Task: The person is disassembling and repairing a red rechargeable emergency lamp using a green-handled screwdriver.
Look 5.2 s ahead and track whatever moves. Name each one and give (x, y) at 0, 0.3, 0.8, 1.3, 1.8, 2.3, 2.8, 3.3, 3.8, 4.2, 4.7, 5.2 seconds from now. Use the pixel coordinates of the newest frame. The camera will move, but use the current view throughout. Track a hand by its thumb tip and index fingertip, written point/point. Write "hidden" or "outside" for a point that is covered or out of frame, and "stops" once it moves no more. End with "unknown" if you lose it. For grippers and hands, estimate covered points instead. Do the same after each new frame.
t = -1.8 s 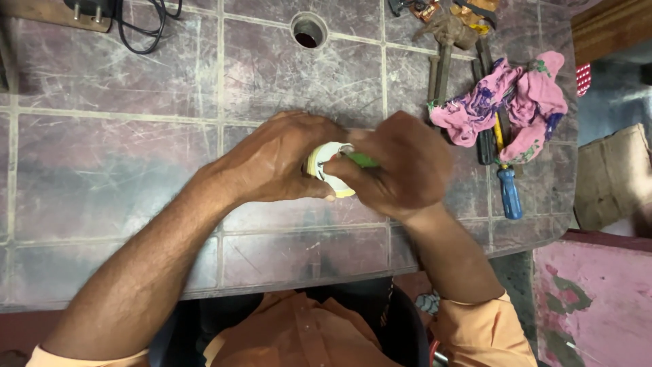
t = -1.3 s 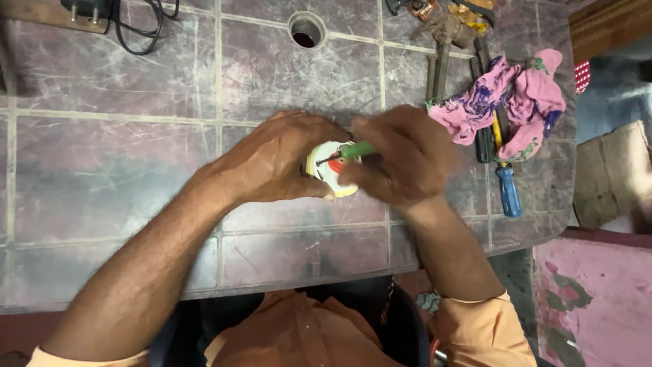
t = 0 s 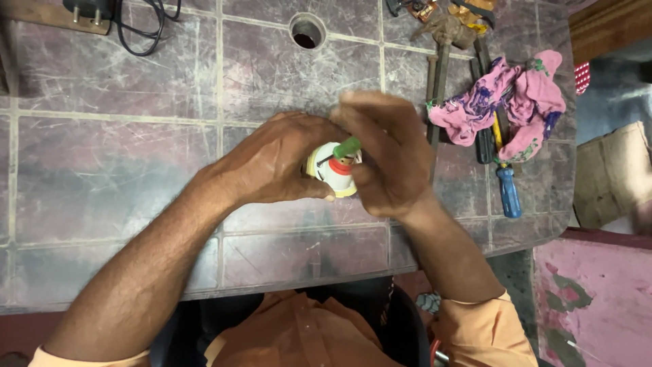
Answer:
white bulb holder on cream base: (332, 169) (329, 168) (332, 171) (325, 156) (337, 169) (335, 168) (337, 168) (335, 138) (330, 123) (333, 124) (342, 128) (350, 128)
green-handled screwdriver: (344, 149) (348, 153) (352, 150) (349, 167) (351, 155) (347, 138) (378, 135) (388, 125) (379, 123) (358, 114) hidden hidden
left hand: (331, 202)/(350, 146) (333, 200)/(351, 145) (332, 202)/(350, 146) (334, 197)/(347, 146) (332, 199)/(352, 146) (332, 199)/(348, 148) (332, 203)/(354, 143) (332, 177)/(338, 106) (351, 161)/(326, 63) (366, 174)/(336, 83) (366, 185)/(348, 85) (359, 184)/(359, 92)
right hand: (345, 157)/(356, 125) (341, 163)/(359, 136) (340, 156)/(357, 122) (315, 151)/(339, 148) (359, 156)/(354, 120) (327, 141)/(349, 110) (388, 120)/(407, 106) (355, 151)/(366, 92) (345, 147)/(341, 93) (373, 139)/(328, 95) (367, 142)/(332, 106) (382, 143)/(342, 86)

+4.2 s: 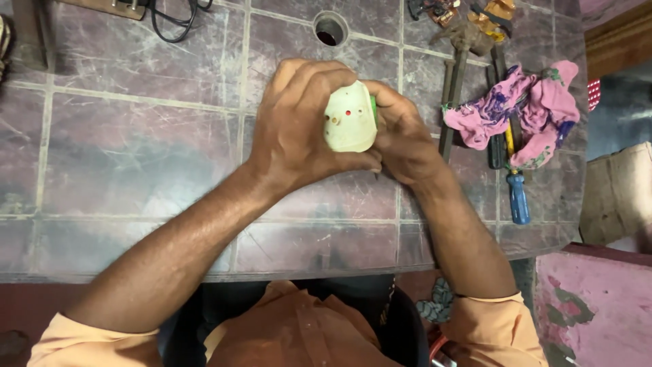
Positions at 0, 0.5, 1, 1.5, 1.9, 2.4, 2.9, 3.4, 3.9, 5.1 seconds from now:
white bulb holder on cream base: (349, 117) (357, 122) (364, 122) (366, 117) (366, 114) (363, 112) (347, 86) (315, 71) (332, 95) (332, 100)
green-handled screwdriver: (374, 108) hidden hidden hidden hidden (380, 164) (389, 136) (374, 106) (380, 125) (409, 115)
left hand: (377, 168)/(354, 78) (377, 179)/(366, 80) (370, 178)/(376, 86) (374, 184)/(367, 75) (374, 181)/(358, 67) (374, 171)/(359, 66) (349, 132)/(343, 76) (337, 120)/(319, 42) (352, 131)/(329, 70) (356, 128)/(330, 85)
right hand: (388, 132)/(346, 90) (381, 136)/(348, 101) (395, 139)/(358, 83) (404, 129)/(360, 87) (406, 126)/(363, 85) (397, 127)/(358, 82) (382, 96)/(363, 87) (354, 122)/(364, 85) (378, 135)/(361, 102) (408, 124)/(426, 105)

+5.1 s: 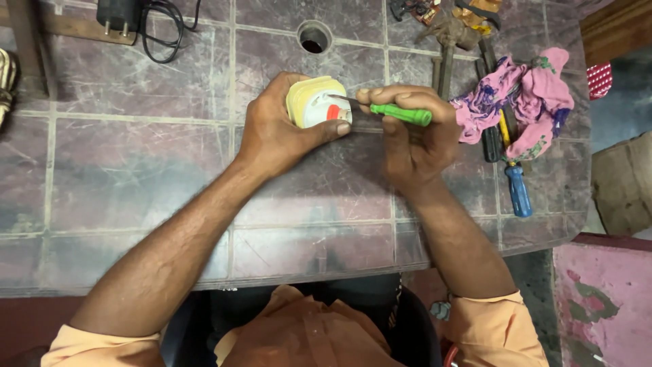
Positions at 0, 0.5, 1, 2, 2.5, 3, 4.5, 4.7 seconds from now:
green-handled screwdriver: (387, 110) (380, 112) (380, 119) (357, 107) (352, 111) (343, 114) (371, 119) (361, 128)
right hand: (387, 118)/(403, 98) (383, 119)/(395, 90) (375, 125)/(390, 97) (374, 113)/(373, 90) (369, 119)/(372, 86) (353, 126)/(362, 102) (376, 126)/(409, 105) (368, 132)/(388, 116)

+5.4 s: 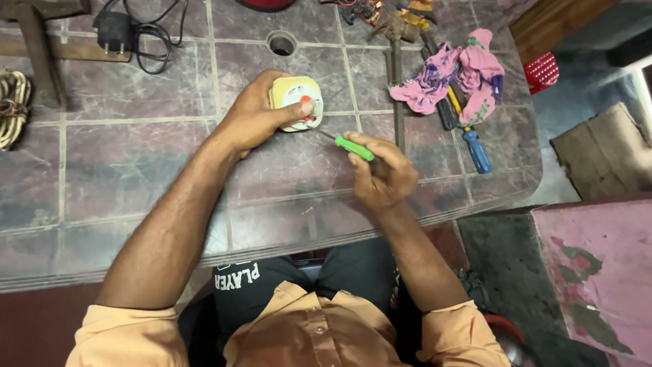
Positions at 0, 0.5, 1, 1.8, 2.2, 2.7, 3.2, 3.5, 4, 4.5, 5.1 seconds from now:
white bulb holder on cream base: (297, 102) (299, 104) (297, 104) (299, 104) (298, 103) (301, 103) (304, 106) (304, 106) (302, 106) (299, 90) (295, 72)
green-handled screwdriver: (346, 144) (346, 142) (345, 141) (320, 134) (321, 142) (373, 124) (351, 120) (344, 123) (343, 125) (366, 70) (348, 96)
left hand: (311, 109)/(298, 83) (313, 109)/(298, 84) (312, 109)/(298, 84) (314, 111)/(298, 85) (313, 110)/(298, 85) (318, 118)/(303, 85) (320, 123)/(305, 88) (321, 123)/(305, 89) (320, 122)/(303, 89) (317, 122)/(302, 66) (299, 99)/(296, 47)
right hand: (355, 154)/(373, 143) (355, 150)/(371, 138) (355, 151)/(370, 138) (327, 145)/(324, 130) (323, 146)/(327, 132) (389, 143)/(397, 128) (368, 134)/(377, 122) (357, 139)/(365, 127) (347, 134)/(360, 122) (362, 67)/(360, 56) (343, 99)/(337, 80)

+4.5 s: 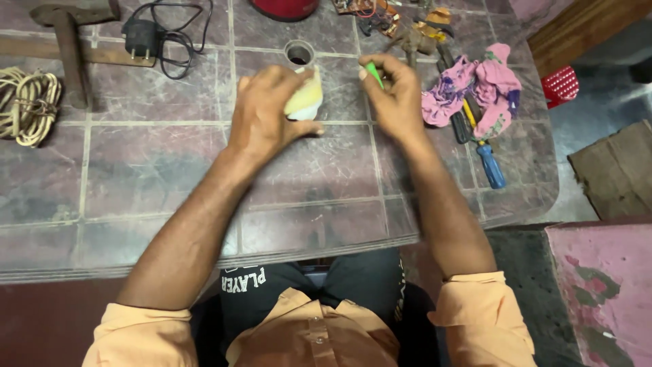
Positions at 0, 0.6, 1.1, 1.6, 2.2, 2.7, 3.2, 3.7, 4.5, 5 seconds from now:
white bulb holder on cream base: (304, 96) (298, 81) (329, 100) (324, 97) (316, 96) (314, 98) (314, 97) (265, 72) (212, 72) (165, 85)
green-handled screwdriver: (373, 74) (354, 102) (374, 101) (373, 99) (363, 105) (364, 110) (362, 111) (342, 127) (381, 87) (401, 80)
left hand: (321, 129)/(307, 71) (304, 105)/(300, 53) (336, 112)/(324, 65) (330, 124)/(309, 50) (309, 102)/(303, 61) (309, 103)/(304, 62) (316, 105)/(301, 58) (289, 97)/(265, 32) (258, 88)/(211, 15) unknown
right hand: (369, 72)/(367, 60) (349, 105)/(343, 85) (350, 114)/(338, 88) (345, 113)/(339, 84) (325, 116)/(334, 79) (322, 120)/(332, 80) (323, 117)/(331, 77) (331, 139)/(329, 130) (361, 79)/(362, 76) (381, 64)/(385, 62)

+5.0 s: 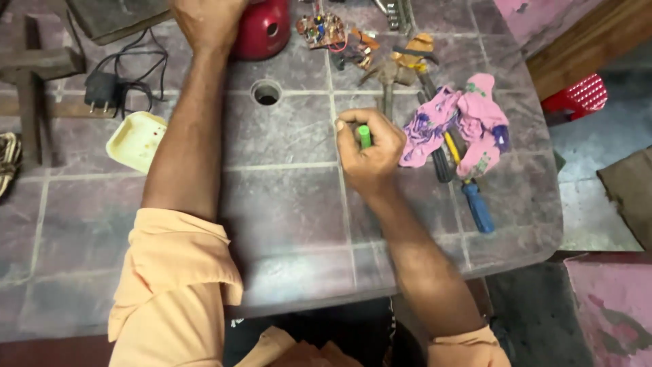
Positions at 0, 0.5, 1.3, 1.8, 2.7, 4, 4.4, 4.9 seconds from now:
green-handled screwdriver: (364, 137) (360, 131) (367, 133) (367, 118) (397, 117) (382, 120) (392, 112) (330, 125)
red emergency lamp: hidden hidden (276, 110) (281, 109) (282, 107) (276, 105) (270, 110) (254, 118)
right hand: (341, 121)/(345, 119) (340, 116)/(340, 112) (330, 124)/(341, 102) (334, 109)/(349, 85) (356, 108)/(368, 85) (343, 116)/(353, 97) (352, 114)/(358, 100) (302, 115)/(302, 111)

